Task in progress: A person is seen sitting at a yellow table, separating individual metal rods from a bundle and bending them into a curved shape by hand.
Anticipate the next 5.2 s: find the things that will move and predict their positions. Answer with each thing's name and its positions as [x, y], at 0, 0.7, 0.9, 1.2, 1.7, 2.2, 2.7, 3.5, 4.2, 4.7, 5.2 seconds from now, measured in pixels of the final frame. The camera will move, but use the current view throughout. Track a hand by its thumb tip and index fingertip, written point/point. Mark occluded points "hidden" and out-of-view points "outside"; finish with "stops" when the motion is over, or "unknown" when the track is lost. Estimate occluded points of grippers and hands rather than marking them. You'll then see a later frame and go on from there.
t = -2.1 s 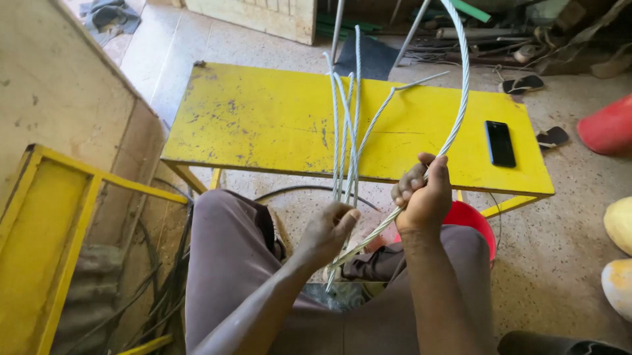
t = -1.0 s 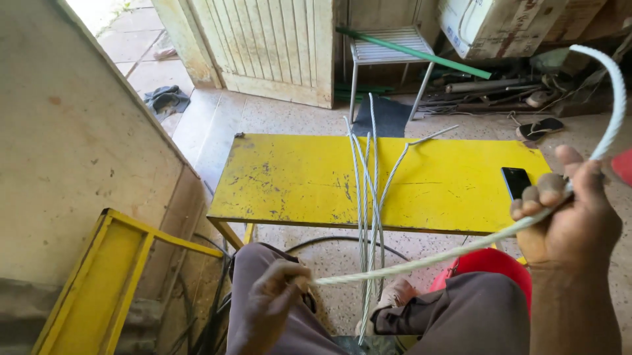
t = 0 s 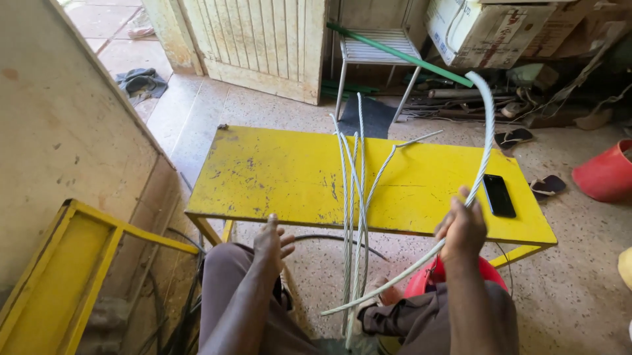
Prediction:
yellow metal table: [367, 183] [370, 184] [364, 176] [346, 156] [310, 121] [303, 117] [308, 125] stops
curved steel cable: [454, 232] [445, 247] [431, 243] [400, 218] [356, 170] [350, 172] [333, 158] [279, 137] [280, 128] [284, 125] [285, 129]
bundle of steel cables: [355, 212] [355, 212] [355, 212] [355, 212] [355, 212] [355, 212] [355, 212] [355, 212] [297, 158] [298, 161] [298, 150]
kinked steel cable: [368, 202] [368, 202] [368, 202] [368, 202] [368, 202] [368, 202] [368, 202] [368, 202] [368, 202] [321, 156] [321, 113]
left hand: [272, 215]/[272, 225] [263, 205]/[275, 218] [256, 197]/[258, 215] [239, 173]/[244, 188] [208, 136]/[213, 148] [209, 132]/[214, 146] [324, 189]/[311, 187] [286, 130]/[281, 137] [286, 126]/[277, 136] [284, 125]/[278, 134] [287, 129]/[281, 140]
right hand: [455, 200]/[462, 189] [437, 222]/[437, 232] [425, 214]/[427, 225] [394, 187]/[397, 203] [350, 147]/[353, 162] [344, 139]/[345, 160] [329, 138]/[324, 146] [298, 329]/[299, 341] [309, 256]/[312, 267] [321, 179]/[325, 188] [329, 123]/[335, 134]

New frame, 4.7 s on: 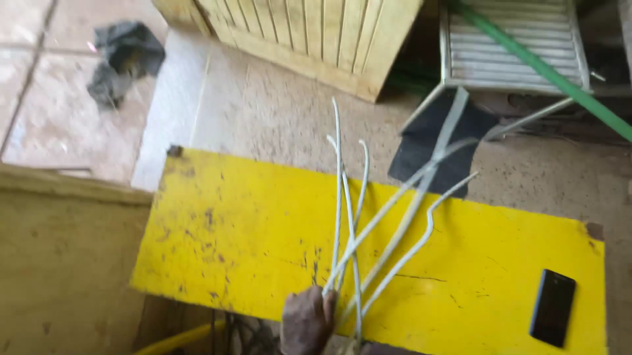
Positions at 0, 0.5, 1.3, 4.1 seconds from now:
bundle of steel cables: [344, 271] [346, 266] [355, 276] [272, 266]
kinked steel cable: [380, 291] [400, 320] hidden hidden
left hand: [331, 289]/[320, 300] [335, 294]/[324, 308] outside/[359, 335] [304, 339]/[284, 308]
right hand: [377, 340]/[382, 350] [408, 307]/[414, 319] [344, 307]/[359, 289] outside

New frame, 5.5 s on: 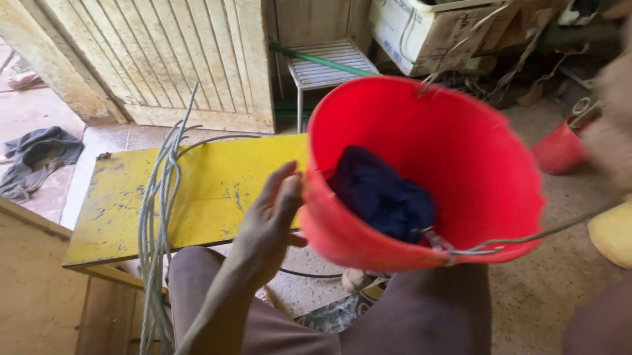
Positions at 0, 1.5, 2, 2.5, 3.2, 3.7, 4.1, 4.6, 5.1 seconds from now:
black smartphone: [404, 172] [404, 172] [404, 172] [404, 172] [404, 172] [402, 167] [407, 159] stops
red bucket with wire handle: [420, 173] hidden hidden [457, 233] stops
bundle of steel cables: [156, 222] [158, 201] [160, 199] [157, 198] [153, 224] stops
kinked steel cable: hidden hidden hidden hidden [328, 215] [267, 179] [304, 178] [347, 176] [386, 185]
left hand: [296, 177]/[301, 166] [182, 203]/[169, 196] [185, 201]/[181, 201] [180, 187]/[179, 175] [314, 231]/[308, 206] [257, 246]/[262, 258] unknown

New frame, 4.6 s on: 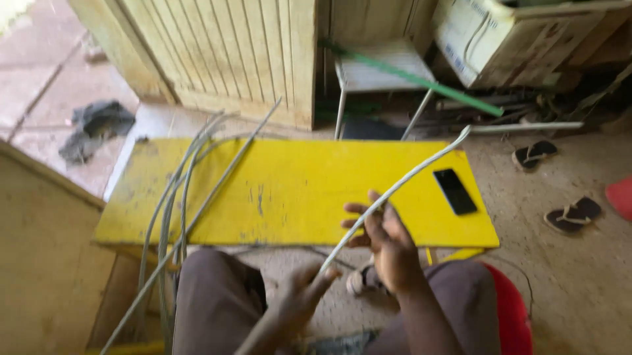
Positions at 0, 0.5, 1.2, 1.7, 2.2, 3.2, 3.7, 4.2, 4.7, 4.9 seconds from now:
kinked steel cable: [375, 207] [420, 223] [451, 237] [473, 271] [423, 274] [378, 287] [264, 309] [264, 309] [307, 328] [341, 322]
left hand: [334, 271]/[328, 288] [316, 278]/[332, 279] [295, 261]/[302, 258] [271, 247]/[271, 244] [261, 247]/[260, 245] [219, 250]/[223, 258] [200, 243]/[198, 246] [209, 241]/[204, 244] [212, 235]/[209, 234] [208, 240]/[206, 239]
right hand: [379, 218]/[373, 196] [429, 216]/[437, 210] [499, 215]/[490, 209] [557, 250]/[532, 246] [576, 260]/[540, 265] [515, 198]/[484, 194] [445, 189]/[470, 187] [444, 190]/[468, 187] [321, 290]/[328, 297] [323, 307]/[318, 311]

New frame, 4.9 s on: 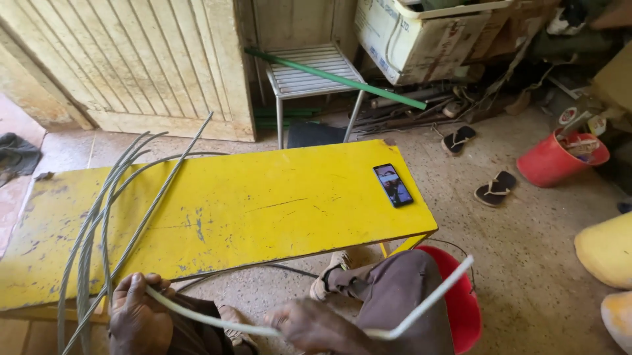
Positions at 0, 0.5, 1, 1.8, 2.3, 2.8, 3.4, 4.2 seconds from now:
kinked steel cable: [296, 333] [345, 303] [316, 277] [315, 280] [315, 276] [319, 279] [344, 289] [331, 294]
left hand: [137, 275]/[135, 275] [161, 272]/[157, 266] [168, 272]/[160, 260] [162, 274]/[154, 273] [159, 273]/[152, 271] [160, 270]/[157, 273] [164, 266]/[167, 259] [170, 263]/[185, 264]
right hand: [273, 322]/[270, 327] [290, 295]/[294, 305] [303, 280]/[307, 275] [301, 280]/[309, 271] [300, 278]/[310, 273] [303, 274]/[312, 269] [301, 280]/[297, 284] [303, 299]/[317, 298]

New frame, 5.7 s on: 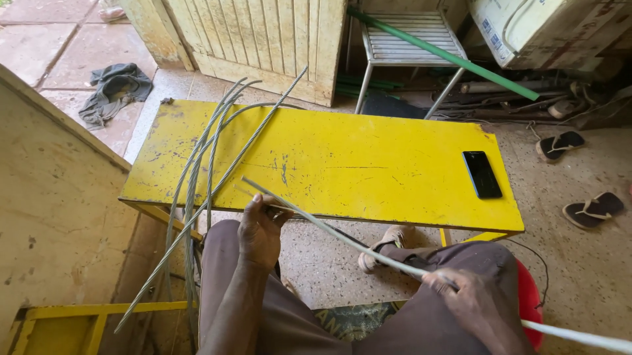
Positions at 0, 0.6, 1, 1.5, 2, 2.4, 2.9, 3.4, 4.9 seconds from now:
kinked steel cable: [415, 271] [399, 256] [372, 250] [348, 237] [275, 208] [269, 191] [240, 178] [297, 160] [301, 177]
thin wire strand: hidden hidden hidden [274, 198] [251, 193] [258, 199] [276, 166] [346, 152] [418, 172]
left hand: [259, 198]/[275, 202] [302, 209]/[313, 208] [288, 199]/[298, 195] [310, 216]/[314, 192] [279, 197]/[285, 194] [335, 216]/[345, 203] [315, 188]/[314, 183] [303, 177]/[281, 155] [306, 186]/[319, 184]
right hand: [429, 278]/[428, 279] [417, 258]/[418, 267] [396, 278]/[389, 268] [374, 228]/[371, 254] [369, 251]/[380, 260] [359, 220]/[369, 244] [340, 227]/[340, 235] [359, 207]/[353, 209] [356, 221]/[350, 224]

